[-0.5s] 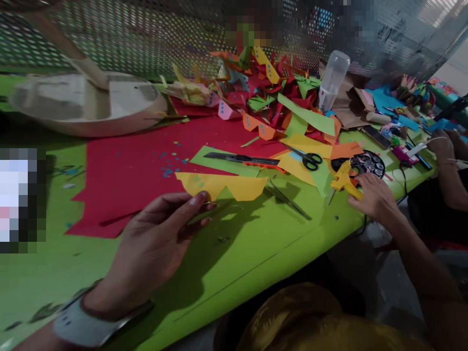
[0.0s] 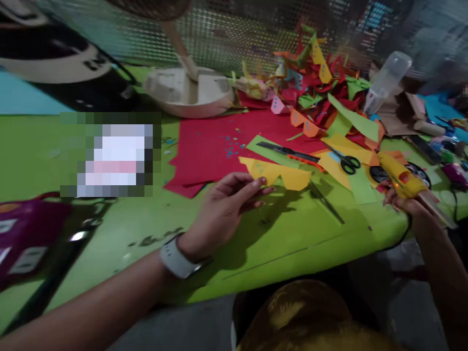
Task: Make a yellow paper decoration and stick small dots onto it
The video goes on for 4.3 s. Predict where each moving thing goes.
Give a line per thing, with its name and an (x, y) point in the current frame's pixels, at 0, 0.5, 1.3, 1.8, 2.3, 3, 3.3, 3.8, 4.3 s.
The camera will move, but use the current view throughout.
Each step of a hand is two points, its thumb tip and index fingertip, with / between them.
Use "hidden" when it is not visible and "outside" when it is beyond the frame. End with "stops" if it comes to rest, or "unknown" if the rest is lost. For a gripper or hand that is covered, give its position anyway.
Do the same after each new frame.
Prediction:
yellow paper butterfly: (276, 174) (266, 169) (267, 170) (268, 170) (268, 171) (265, 171) (266, 171) (265, 168) (256, 158)
yellow hot glue gun: (402, 178) (371, 182) (303, 189) (301, 189) (302, 190) (303, 190) (301, 197) (366, 186) (388, 189)
left hand: (268, 181)/(254, 182) (263, 179)/(254, 180) (264, 181)/(255, 184) (265, 182)/(256, 185) (265, 183)/(257, 186) (266, 183)/(256, 186) (267, 183)/(258, 186) (261, 179)/(250, 179) (251, 167)/(238, 169)

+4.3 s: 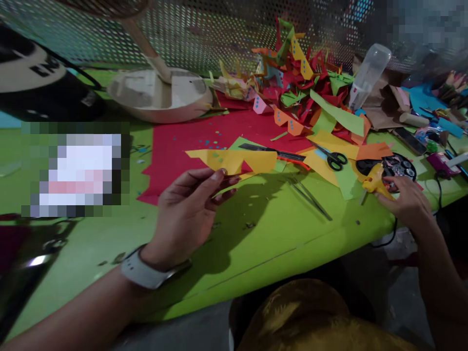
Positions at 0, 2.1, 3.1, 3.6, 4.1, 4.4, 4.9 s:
yellow paper butterfly: (233, 161) (248, 176) (245, 172) (246, 172) (246, 174) stops
metal tweezers: (311, 199) hidden (239, 112) (241, 113) (277, 112) (288, 161) (290, 170)
yellow hot glue gun: (375, 182) (362, 182) stops
left hand: (227, 170)/(214, 173) (239, 185)/(236, 187) (234, 182)/(232, 186) (233, 181)/(231, 184) (235, 183)/(231, 184) (240, 185)/(235, 185) (242, 186)/(236, 187)

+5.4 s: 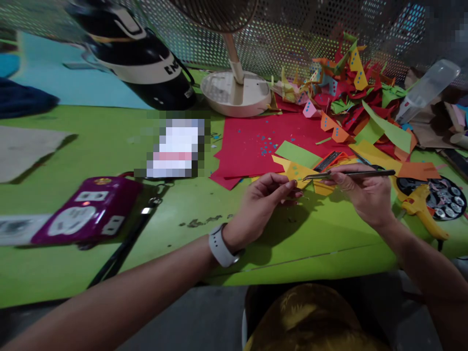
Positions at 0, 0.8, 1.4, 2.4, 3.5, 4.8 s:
yellow paper butterfly: (302, 175) (305, 177) (306, 177) (308, 179) (309, 180) (309, 183)
right hand: (330, 176)/(328, 176) (330, 176)/(329, 174) (333, 177)/(331, 174) (337, 174)/(340, 174) stops

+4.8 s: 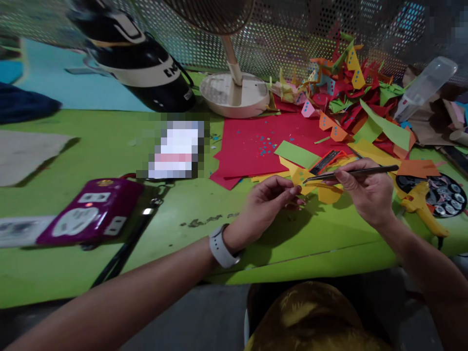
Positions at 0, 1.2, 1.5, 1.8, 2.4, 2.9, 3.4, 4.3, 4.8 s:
yellow paper butterfly: (308, 181) (308, 180) (308, 180) (309, 180) (309, 181) (310, 182) (312, 184) (303, 190) (304, 191)
metal tweezers: (351, 173) (350, 176) (352, 174) (353, 173) (356, 173) (356, 174) (363, 172) (338, 181) (340, 185)
left hand: (304, 189)/(293, 189) (304, 190)/(294, 189) (305, 189)/(293, 189) (305, 189)/(294, 189) (305, 190)/(293, 188) (305, 190)/(294, 189) (306, 191)/(294, 189) (301, 192)/(299, 185) (283, 173)/(289, 184)
right hand: (334, 173)/(339, 174) (332, 176)/(337, 177) (335, 176)/(338, 175) (335, 174)/(338, 175) (337, 173)/(340, 174) (337, 173)/(341, 174) (345, 170)/(337, 154) (312, 193)/(311, 180) (313, 194)/(314, 179)

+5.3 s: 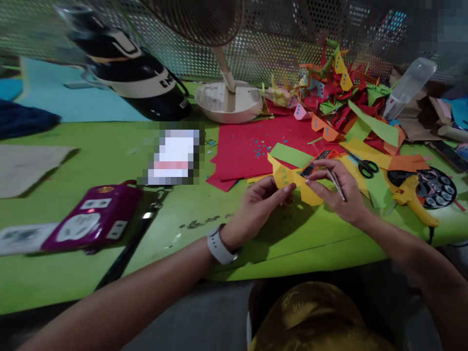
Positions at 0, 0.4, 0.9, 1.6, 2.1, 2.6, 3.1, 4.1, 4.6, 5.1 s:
yellow paper butterfly: (295, 182) (278, 183) (280, 178) (282, 181) (284, 181) (279, 178) stops
yellow hot glue gun: (410, 195) (410, 195) (410, 195) (410, 195) (379, 180) (340, 191) (339, 192) (335, 193) stops
right hand: (308, 185)/(312, 167) (312, 181)/(310, 163) (354, 197)/(336, 179) (417, 205)/(424, 196) (365, 192)/(360, 192) (325, 205)/(333, 211) (324, 205)/(344, 212) stops

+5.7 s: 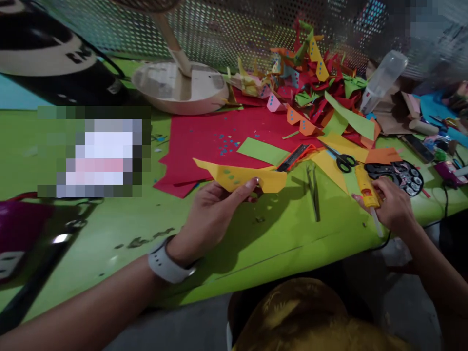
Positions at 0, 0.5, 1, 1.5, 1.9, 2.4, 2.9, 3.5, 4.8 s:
yellow paper butterfly: (243, 177) (246, 177) (250, 178) (249, 178) (250, 179) (253, 183) (250, 179) stops
metal tweezers: (314, 192) (314, 192) (314, 192) (333, 172) (345, 142) (274, 106) (253, 115) (257, 120) (255, 124)
yellow hot glue gun: (366, 187) (383, 185) stops
left hand: (260, 182)/(257, 183) (263, 181)/(259, 183) (262, 182)/(262, 185) (263, 184)/(263, 186) (265, 185)/(264, 189) (265, 187)/(264, 194) (262, 185)/(265, 193) (261, 184)/(265, 191) (259, 182)/(256, 195)
right hand: (358, 195)/(369, 190) (386, 187)/(384, 175) (325, 201)/(312, 202) (317, 172)/(319, 175) (319, 141)/(321, 147) (253, 89)/(261, 111) (230, 112)/(242, 122) (232, 118)/(246, 128) (237, 126)/(243, 133)

